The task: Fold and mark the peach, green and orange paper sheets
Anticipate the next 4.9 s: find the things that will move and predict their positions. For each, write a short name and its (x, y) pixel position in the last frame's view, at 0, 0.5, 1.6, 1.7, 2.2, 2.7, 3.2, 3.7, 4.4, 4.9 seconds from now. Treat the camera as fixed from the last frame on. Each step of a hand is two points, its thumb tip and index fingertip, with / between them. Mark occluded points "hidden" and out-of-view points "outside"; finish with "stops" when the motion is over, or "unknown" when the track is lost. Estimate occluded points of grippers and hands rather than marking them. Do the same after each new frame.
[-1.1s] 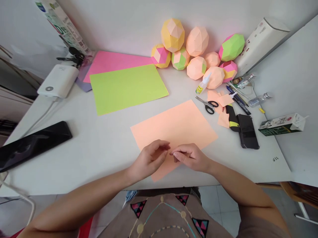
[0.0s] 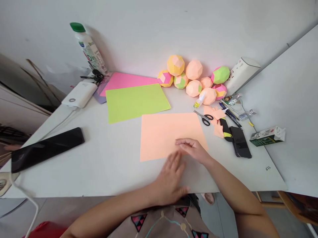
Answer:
peach paper sheet: (171, 134) (175, 137) (182, 153) (181, 152) (181, 151) (180, 150) (180, 142) (180, 144) (182, 146) (183, 146)
left hand: (193, 195)/(194, 175) (175, 199)/(188, 195) (155, 186)/(171, 161) (161, 175)/(170, 161) (149, 177)/(167, 151) (152, 173)/(168, 155) (159, 150)/(159, 157) (162, 154)/(169, 140) (170, 170)/(174, 152) (167, 169)/(170, 148)
right hand: (180, 145)/(176, 145) (177, 153)/(175, 147) (169, 182)/(170, 164) (169, 187)/(167, 163) (175, 159)/(171, 157) (174, 178)/(166, 164) (183, 161)/(181, 160) (184, 141)/(192, 148) (189, 143)/(181, 136) (190, 143)/(185, 137)

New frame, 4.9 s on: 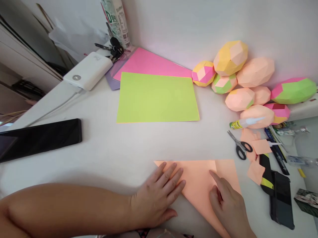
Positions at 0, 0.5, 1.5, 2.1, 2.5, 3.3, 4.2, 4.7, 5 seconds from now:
peach paper sheet: (204, 186) (208, 179) (200, 190) (204, 191) (208, 186) (203, 182) stops
left hand: (176, 214)/(185, 182) (177, 207)/(184, 176) (175, 199)/(181, 189) (174, 202)/(184, 189) (177, 203)/(183, 181) (178, 208)/(179, 172) stops
right hand: (215, 186)/(209, 172) (221, 183)/(217, 171) (213, 192)/(205, 178) (221, 189)/(213, 174) (224, 186)/(218, 171) (217, 184)/(211, 171) stops

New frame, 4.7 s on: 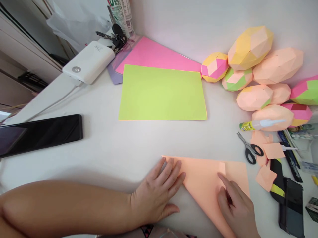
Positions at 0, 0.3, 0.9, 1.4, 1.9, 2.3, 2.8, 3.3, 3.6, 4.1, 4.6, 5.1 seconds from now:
left hand: (181, 211)/(184, 174) (182, 212)/(184, 174) (183, 210)/(184, 174) (180, 207)/(181, 170) (180, 207)/(181, 170) (178, 207)/(179, 173) (178, 207)/(180, 174) (178, 207)/(191, 178) (177, 208)/(191, 178) (177, 207)/(191, 178) (171, 197)/(186, 177) (171, 197)/(185, 176)

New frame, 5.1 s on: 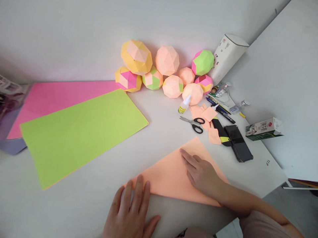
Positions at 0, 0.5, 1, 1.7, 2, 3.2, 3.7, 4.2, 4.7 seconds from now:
left hand: (153, 209)/(151, 182) (151, 204)/(136, 186) (152, 203)/(135, 188) (159, 214)/(162, 198) (162, 217)/(166, 199) outside/(173, 199) outside/(182, 205) outside/(192, 204) outside/(202, 202)

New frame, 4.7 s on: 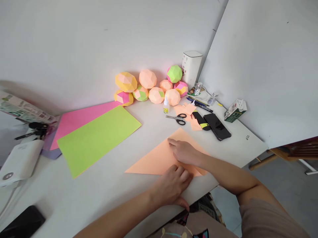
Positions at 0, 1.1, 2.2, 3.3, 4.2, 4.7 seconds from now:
peach paper sheet: (168, 157) (169, 157) (164, 155) (169, 157) (172, 159) (178, 158)
left hand: (194, 212)/(190, 176) (177, 173)/(176, 167) (151, 167)/(139, 165) (149, 167)/(142, 158) (149, 164)/(145, 163) (151, 168)/(147, 163)
right hand: (175, 149)/(167, 147) (177, 149)/(169, 146) (171, 147)/(160, 139) (174, 147)/(166, 141) (171, 144)/(167, 142) (150, 192)/(151, 160)

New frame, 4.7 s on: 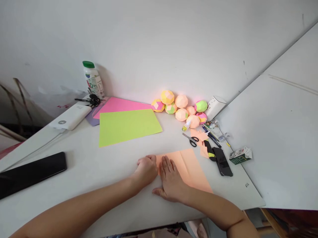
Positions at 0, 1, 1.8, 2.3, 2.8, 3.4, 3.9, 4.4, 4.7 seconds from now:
peach paper sheet: (182, 173) (165, 171) (166, 170) (167, 169) (167, 170) (167, 169) (167, 169) (168, 170) (165, 170)
red pencil: hidden hidden hidden hidden hidden (193, 146) (186, 140) (169, 169) (169, 168)
left hand: (154, 172)/(152, 166) (144, 160)/(134, 161) unknown
right hand: (150, 192)/(159, 164) (170, 182)/(171, 181) (205, 144)/(206, 144) (197, 140)/(200, 140) unknown

